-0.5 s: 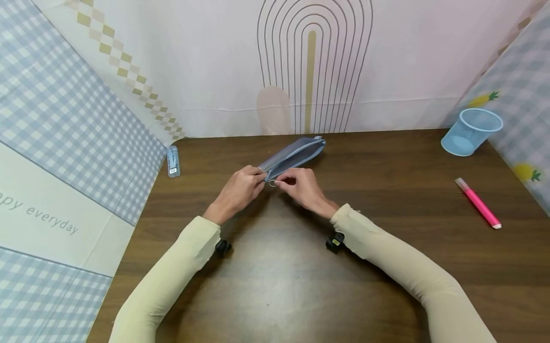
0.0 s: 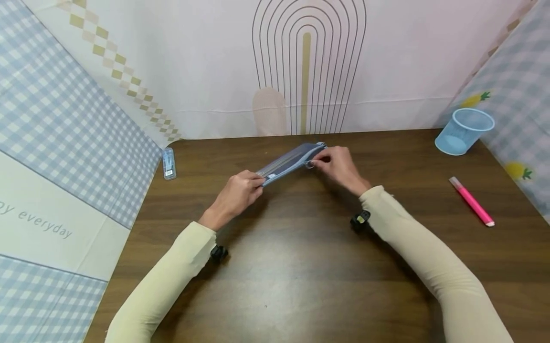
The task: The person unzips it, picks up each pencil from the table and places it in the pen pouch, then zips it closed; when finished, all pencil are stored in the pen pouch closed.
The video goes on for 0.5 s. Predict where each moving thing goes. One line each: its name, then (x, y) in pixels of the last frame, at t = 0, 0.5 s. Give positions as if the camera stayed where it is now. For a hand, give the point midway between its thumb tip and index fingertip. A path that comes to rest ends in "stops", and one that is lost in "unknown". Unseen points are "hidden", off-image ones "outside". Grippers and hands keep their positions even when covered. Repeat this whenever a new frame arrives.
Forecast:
blue mesh zippered pen pouch: (290, 163) (299, 170)
right hand: (315, 161) (350, 173)

